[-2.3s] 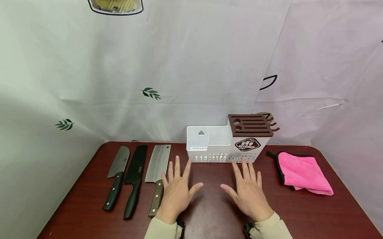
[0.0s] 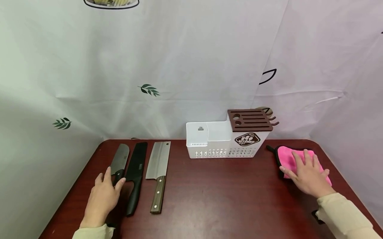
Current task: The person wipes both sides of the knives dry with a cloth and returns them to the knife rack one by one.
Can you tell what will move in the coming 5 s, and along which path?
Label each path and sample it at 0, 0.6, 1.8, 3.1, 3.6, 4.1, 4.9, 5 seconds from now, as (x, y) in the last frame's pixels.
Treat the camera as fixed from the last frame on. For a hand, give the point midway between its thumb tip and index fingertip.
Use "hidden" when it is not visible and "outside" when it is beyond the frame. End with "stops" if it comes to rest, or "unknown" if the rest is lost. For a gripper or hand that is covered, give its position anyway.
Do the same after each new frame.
small steel knife with black riveted handle: (119, 172) (119, 172) (120, 172) (115, 170) (119, 165) (128, 162) (146, 158) (150, 158)
pink cloth with black trim: (300, 165) (300, 165) (297, 163) (296, 162) (297, 159) (287, 157) (270, 157) (267, 158)
left hand: (110, 175) (103, 186) (110, 190) (106, 187) (111, 183) (118, 179) (138, 178) (142, 178)
right hand: (288, 160) (297, 155) (285, 160) (296, 158) (297, 156) (289, 155) (272, 157) (269, 158)

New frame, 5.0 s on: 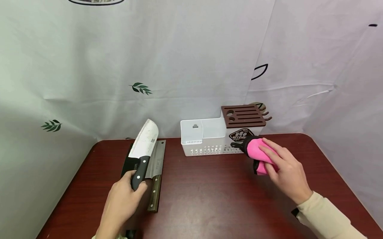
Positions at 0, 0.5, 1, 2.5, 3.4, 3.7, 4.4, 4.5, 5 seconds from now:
small steel knife with black riveted handle: (144, 158) (159, 160) (174, 165) (194, 175) (198, 173) (198, 173) (203, 175) stops
pink cloth with black trim: (260, 153) (246, 156) (227, 156) (195, 167) (198, 159) (200, 158) (218, 146) (219, 145) (217, 148)
left hand: (136, 178) (152, 180) (166, 188) (187, 199) (190, 199) (190, 199) (194, 204) stops
right hand: (262, 154) (241, 161) (227, 159) (192, 172) (194, 161) (197, 160) (217, 144) (219, 144) (216, 148)

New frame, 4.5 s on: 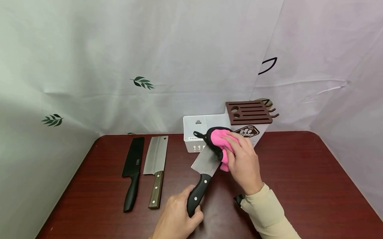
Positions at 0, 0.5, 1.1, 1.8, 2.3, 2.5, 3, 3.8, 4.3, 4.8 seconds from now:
small steel knife with black riveted handle: (205, 173) (204, 172) (201, 171) (199, 171) (200, 171) (201, 172) (203, 173) (202, 172) (198, 170) (197, 170)
pink cloth with black trim: (223, 143) (221, 147) (210, 159) (204, 161) (207, 157) (208, 155) (213, 151) (216, 149) (212, 155) (206, 161)
left hand: (196, 203) (195, 200) (192, 199) (191, 199) (192, 202) (192, 203) (193, 205) (192, 200) (189, 198) (189, 197)
right hand: (223, 141) (219, 146) (207, 160) (200, 162) (203, 157) (205, 155) (211, 150) (215, 148) (209, 155) (203, 160)

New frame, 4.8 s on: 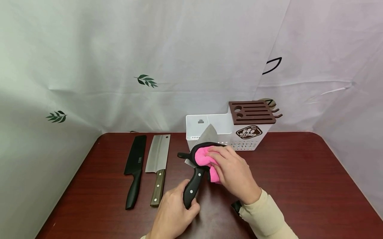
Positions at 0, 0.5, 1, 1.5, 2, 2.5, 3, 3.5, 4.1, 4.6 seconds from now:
small steel knife with black riveted handle: (199, 169) (197, 167) (195, 166) (192, 164) (191, 164) (189, 163) (187, 163) (189, 164) stops
pink cloth with black trim: (209, 160) (209, 156) (221, 146) (224, 144) (224, 143) (223, 145) (220, 147) (217, 148) (212, 150) (205, 158)
left hand: (191, 196) (189, 191) (188, 190) (188, 187) (188, 186) (186, 185) (183, 185) (185, 184) stops
right hand: (206, 159) (207, 156) (220, 145) (223, 143) (223, 142) (222, 143) (219, 145) (215, 147) (211, 151) (202, 159)

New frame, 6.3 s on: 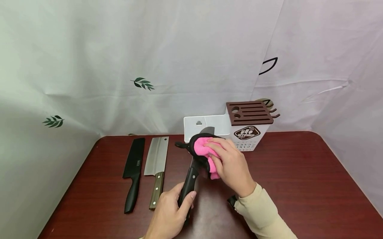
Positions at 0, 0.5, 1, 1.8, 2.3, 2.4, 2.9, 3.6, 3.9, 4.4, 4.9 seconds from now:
small steel knife with black riveted handle: (195, 168) (197, 169) (196, 168) (190, 165) (191, 166) (190, 165) (193, 167) (197, 169) (198, 171) (200, 171) (202, 172)
pink cloth with black trim: (207, 151) (213, 146) (218, 145) (210, 163) (210, 167) (209, 167) (205, 163) (209, 152) (211, 150) (214, 148) (221, 144)
right hand: (203, 150) (213, 142) (216, 143) (205, 163) (203, 169) (202, 169) (200, 165) (204, 152) (208, 148) (212, 144) (219, 141)

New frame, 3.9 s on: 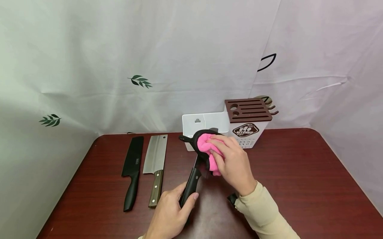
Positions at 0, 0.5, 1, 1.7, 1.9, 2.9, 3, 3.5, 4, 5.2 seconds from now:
small steel knife with black riveted handle: (197, 169) (198, 169) (200, 170) (197, 167) (194, 165) (189, 162) (189, 161) (186, 158) (178, 140) (208, 99)
pink cloth with black trim: (209, 148) (213, 145) (220, 142) (217, 144) (214, 148) (213, 165) (214, 165) (225, 167) (228, 167) (228, 167)
left hand: (196, 192) (196, 194) (197, 195) (194, 194) (191, 196) (185, 188) (185, 189) (174, 184) (160, 160) (180, 104)
right hand: (206, 146) (211, 142) (217, 139) (214, 143) (210, 146) (207, 162) (208, 163) (218, 165) (223, 164) (223, 165)

